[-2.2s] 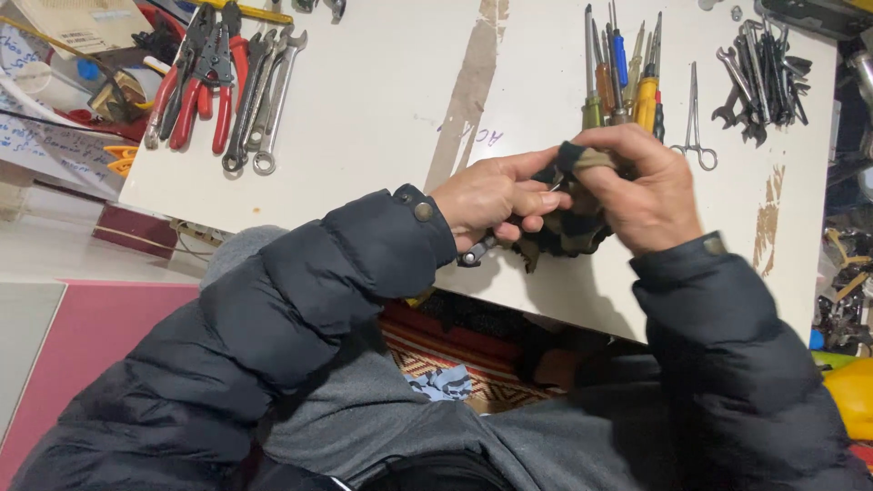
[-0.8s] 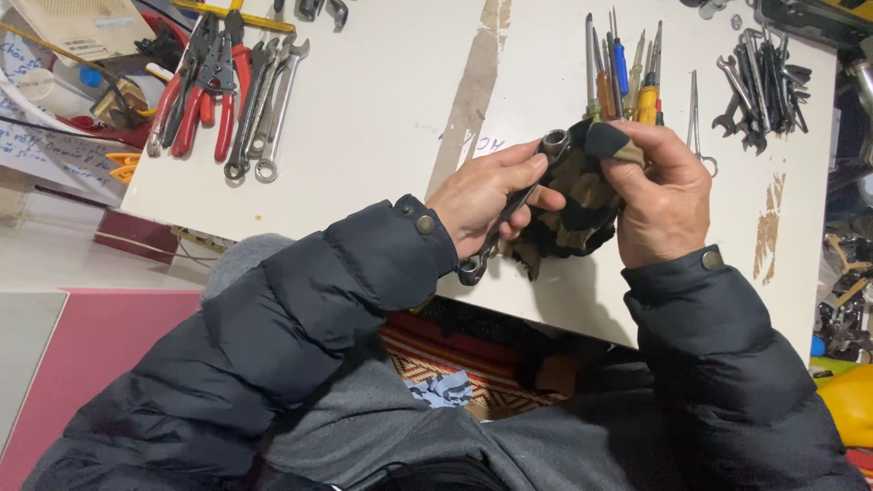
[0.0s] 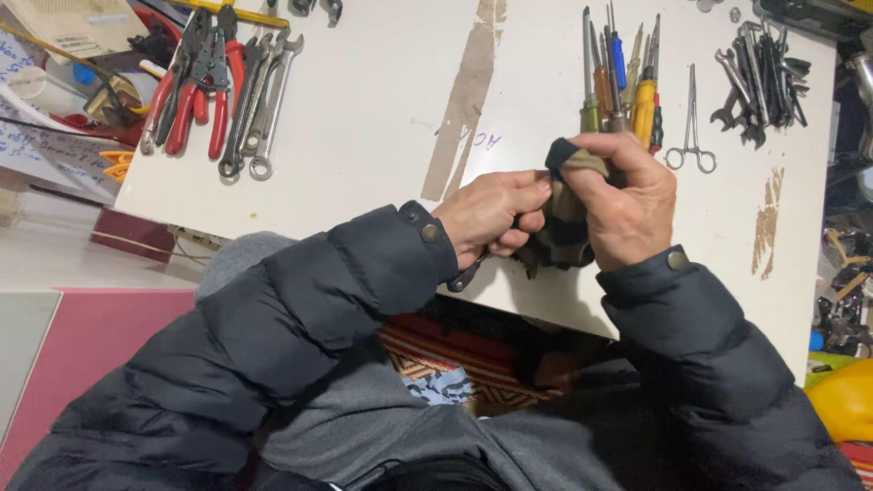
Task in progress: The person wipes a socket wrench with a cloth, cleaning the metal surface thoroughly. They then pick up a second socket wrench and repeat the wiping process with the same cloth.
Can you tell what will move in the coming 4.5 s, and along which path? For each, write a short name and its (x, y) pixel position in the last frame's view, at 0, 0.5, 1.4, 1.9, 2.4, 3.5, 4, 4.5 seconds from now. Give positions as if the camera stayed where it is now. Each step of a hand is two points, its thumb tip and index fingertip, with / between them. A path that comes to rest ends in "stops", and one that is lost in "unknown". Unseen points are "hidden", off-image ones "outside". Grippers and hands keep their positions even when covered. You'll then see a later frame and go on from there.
double-ended swivel socket wrench: (507, 225) (512, 216) (507, 203) (509, 206) (513, 208) stops
camouflage cloth: (565, 211) (568, 206) (549, 212) (549, 219) (542, 225) (551, 223) (551, 232) (558, 221)
left hand: (550, 185)/(565, 176) (552, 162)/(565, 160) (540, 118)/(551, 155) (544, 135)/(545, 170) (542, 134)/(547, 170) (554, 158)/(553, 164) (555, 177)/(553, 179) (555, 146)/(566, 176)
right hand: (564, 161)/(569, 139) (593, 150)/(600, 128) (573, 153)/(580, 137) (580, 163)/(583, 148) (572, 176)/(579, 160) (577, 170)/(588, 144) (572, 189)/(578, 156) (579, 174)/(601, 145)

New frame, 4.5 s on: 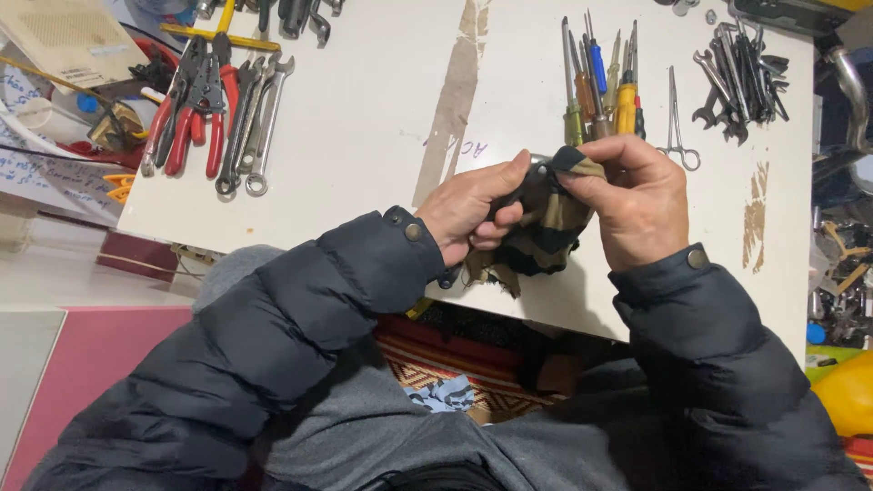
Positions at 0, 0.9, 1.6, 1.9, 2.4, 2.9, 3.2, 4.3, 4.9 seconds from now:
double-ended swivel socket wrench: (496, 214) (493, 214) (492, 218) (495, 213) (481, 208) (487, 204) (478, 194) (480, 199) (483, 192)
left hand: (530, 149)/(544, 178) (526, 161)/(542, 150) (522, 181)/(534, 167) (529, 171)/(537, 174) (530, 179)/(524, 176) (536, 175)/(527, 175) (532, 179)/(521, 167) (540, 197)/(538, 165) (547, 190)/(544, 151)
right hand: (557, 175)/(576, 146) (552, 177)/(566, 153) (556, 172)/(562, 141) (568, 169)/(576, 142) (548, 186)/(552, 157) (566, 169)/(568, 155) (555, 173)/(561, 153) (562, 179)/(565, 168) (564, 173)/(565, 151)

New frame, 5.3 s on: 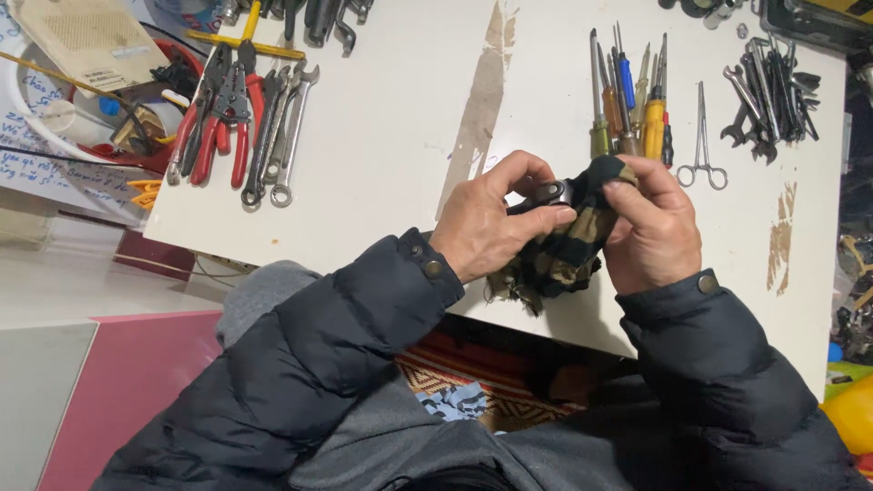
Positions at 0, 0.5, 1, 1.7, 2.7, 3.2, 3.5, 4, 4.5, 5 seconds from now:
camouflage cloth: (563, 240) (549, 249) (550, 247) (551, 249) (555, 246) (560, 247) (548, 248) (543, 250) (558, 250) (532, 256)
left hand: (570, 213)/(550, 184) (566, 216)/(545, 189) (549, 217)/(544, 197) (551, 203)/(554, 179) (550, 199)/(547, 185) (549, 211)/(554, 186) (541, 198)/(545, 179) (541, 196)/(542, 180) (553, 205)/(562, 191) (530, 197)/(538, 181)
right hand: (604, 186)/(609, 165) (591, 197)/(593, 173) (575, 201)/(582, 175) (578, 205)/(587, 184) (577, 197)/(586, 171) (592, 191)/(599, 172) (568, 197)/(573, 180) (565, 203)/(569, 180) (581, 196)/(585, 172) (550, 202)/(556, 182)

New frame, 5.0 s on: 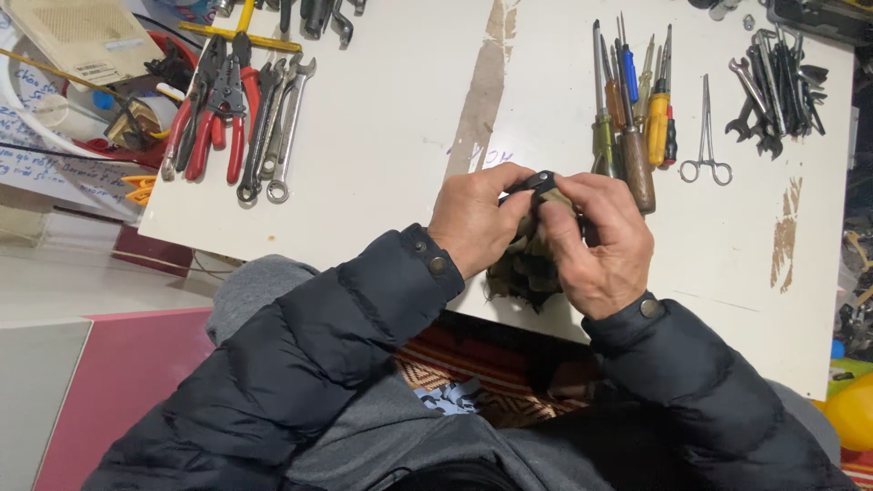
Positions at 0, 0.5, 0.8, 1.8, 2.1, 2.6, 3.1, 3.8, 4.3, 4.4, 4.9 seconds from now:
double-ended swivel socket wrench: (486, 207) (491, 208) (497, 215) (497, 215) (499, 216) (494, 209) (508, 221) (508, 234) stops
camouflage cloth: (532, 255) (544, 247) (554, 245) (544, 248) (548, 246) (537, 251) (560, 229) (545, 237) stops
left hand: (530, 194)/(539, 178) (545, 196)/(547, 181) (551, 202)/(554, 192) (546, 195)/(548, 187) (551, 199)/(553, 190) (543, 197)/(547, 184) (551, 171)/(557, 171) (552, 174)/(555, 204) stops
right hand: (550, 201)/(557, 180) (581, 177)/(590, 176) (592, 177)/(596, 172) (584, 183)/(585, 182) (591, 171)/(593, 172) (569, 184)/(569, 183) (613, 158)/(619, 145) (584, 181)/(586, 173) (569, 194)/(584, 187) (583, 189)/(593, 182) (577, 197)/(590, 188)

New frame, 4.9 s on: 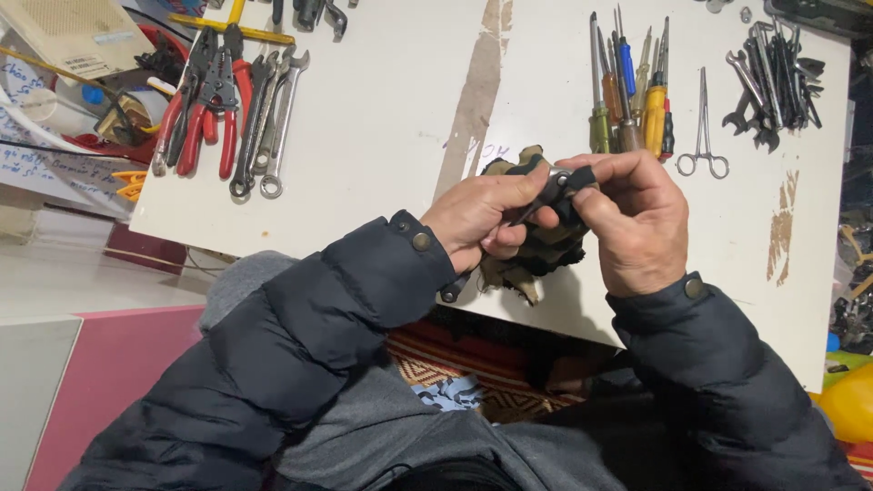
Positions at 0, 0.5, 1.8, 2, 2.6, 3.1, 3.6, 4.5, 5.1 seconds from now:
double-ended swivel socket wrench: (507, 229) (508, 227) (503, 232) (502, 232) (504, 224) (501, 214) (481, 215) (489, 214) (507, 210)
camouflage cloth: (540, 232) (557, 219) (529, 239) (534, 237) (538, 233) (547, 228) (531, 230) (545, 236) (572, 218)
left hand: (550, 161)/(550, 195) (551, 166)/(558, 183) (553, 172)/(550, 184) (552, 177)/(550, 189) (538, 167)/(546, 170) (544, 183)/(557, 165) (523, 208)/(534, 192) (535, 211)/(541, 194) (532, 182)/(535, 168)
right hand: (576, 190)/(588, 180) (613, 162)/(627, 147) (555, 202)/(566, 197) (562, 200)/(576, 190) (551, 183)/(566, 163) (563, 193)/(593, 162) (550, 227)/(553, 169) (570, 216)/(579, 164) (626, 167)/(647, 150)

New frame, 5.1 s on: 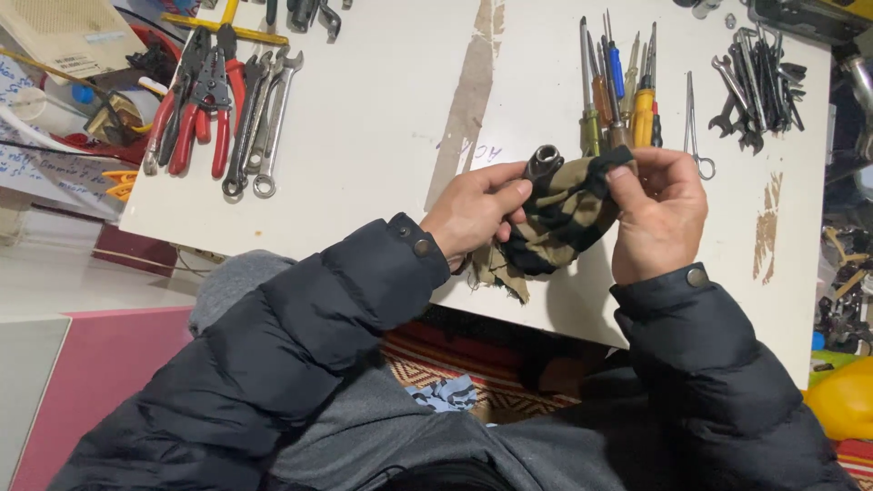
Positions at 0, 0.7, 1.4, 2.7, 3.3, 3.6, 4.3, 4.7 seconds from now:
double-ended swivel socket wrench: (498, 210) (510, 212) (522, 233) (513, 199) (517, 187) (516, 189) (525, 188) (509, 179)
camouflage cloth: (562, 218) (615, 169) (582, 205) (579, 171) (584, 154) (542, 190) (572, 159) (518, 205)
left hand: (522, 183)/(525, 169) (529, 197)/(529, 174) (551, 232)/(554, 204) (487, 139)/(521, 183) (488, 134)/(520, 176) (508, 143)/(522, 188) (502, 141)/(523, 180) (482, 131)/(510, 183)
right hand: (614, 168)/(634, 152) (631, 194)/(672, 159) (580, 167)/(595, 153) (558, 181)/(597, 163) (565, 149)/(598, 127) (516, 181)/(538, 160) (552, 148)/(568, 138) (505, 191)/(510, 182)

